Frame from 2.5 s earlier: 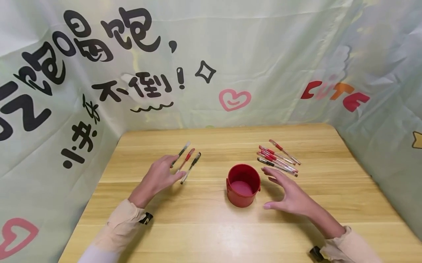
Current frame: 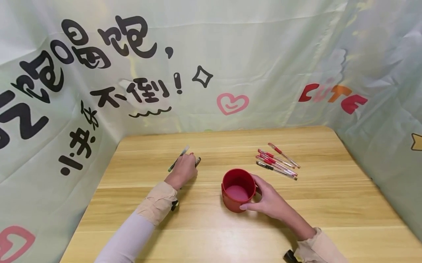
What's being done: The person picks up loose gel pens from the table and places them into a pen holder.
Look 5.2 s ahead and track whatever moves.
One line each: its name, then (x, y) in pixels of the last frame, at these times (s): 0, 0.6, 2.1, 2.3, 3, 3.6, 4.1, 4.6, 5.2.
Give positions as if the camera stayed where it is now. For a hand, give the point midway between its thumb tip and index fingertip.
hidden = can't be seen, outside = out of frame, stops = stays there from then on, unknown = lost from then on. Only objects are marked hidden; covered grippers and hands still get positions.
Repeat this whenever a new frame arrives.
red pen holder: (238, 190) (236, 190) (229, 189) (228, 189) (229, 192) stops
black gel pen: (194, 167) (195, 167) (216, 154) (222, 156) (232, 179) stops
left hand: (194, 168) (202, 162) (222, 149) (227, 153) (238, 175) (241, 180) stops
right hand: (244, 191) (242, 191) (235, 189) (234, 189) (234, 188) (234, 190) stops

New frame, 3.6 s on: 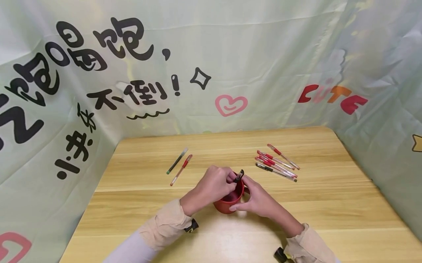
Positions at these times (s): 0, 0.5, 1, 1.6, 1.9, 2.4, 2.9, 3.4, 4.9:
left hand: (240, 183) (239, 185) (239, 185) (238, 185) (237, 185) (238, 184) (236, 172) (227, 159) (193, 162)

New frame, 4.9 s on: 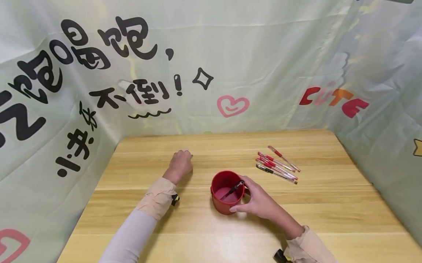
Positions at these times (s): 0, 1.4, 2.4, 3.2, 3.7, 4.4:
red gel pen: hidden (193, 169) (214, 158) (229, 163) (233, 176) (233, 180)
left hand: (194, 162) (202, 165) (225, 152) (237, 160) (242, 171) (242, 178)

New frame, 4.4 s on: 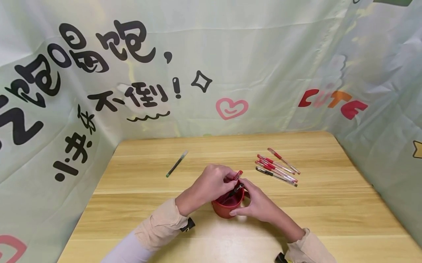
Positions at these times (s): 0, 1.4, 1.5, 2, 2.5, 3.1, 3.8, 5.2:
red gel pen: (233, 183) (233, 190) (233, 190) (230, 194) stops
left hand: (242, 181) (240, 189) (239, 189) (239, 181) (233, 163) (213, 152) (194, 153) (184, 160)

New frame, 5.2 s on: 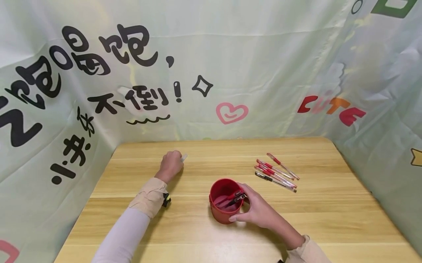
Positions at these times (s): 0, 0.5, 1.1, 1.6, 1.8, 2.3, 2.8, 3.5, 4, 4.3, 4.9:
dark green pen with clear cap: (179, 162) (179, 162) (190, 159) (201, 157) (204, 157) (213, 156) (222, 158) (232, 179) (231, 188) (230, 190) (231, 193)
left hand: (183, 164) (185, 164) (196, 157) (207, 154) (210, 154) (219, 153) (228, 157) (240, 177) (239, 186) (238, 190) (236, 191)

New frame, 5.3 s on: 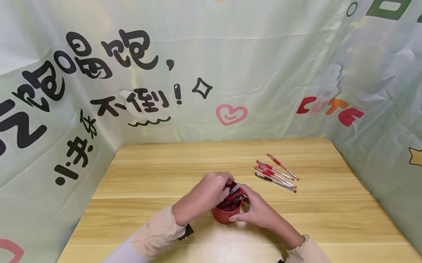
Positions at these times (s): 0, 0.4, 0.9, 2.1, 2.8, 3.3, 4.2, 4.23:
left hand: (236, 185) (234, 177) (227, 195) (228, 200) stops
right hand: (232, 202) (232, 203) (232, 202) (237, 202) (274, 172) (279, 159) (278, 165) (278, 165)

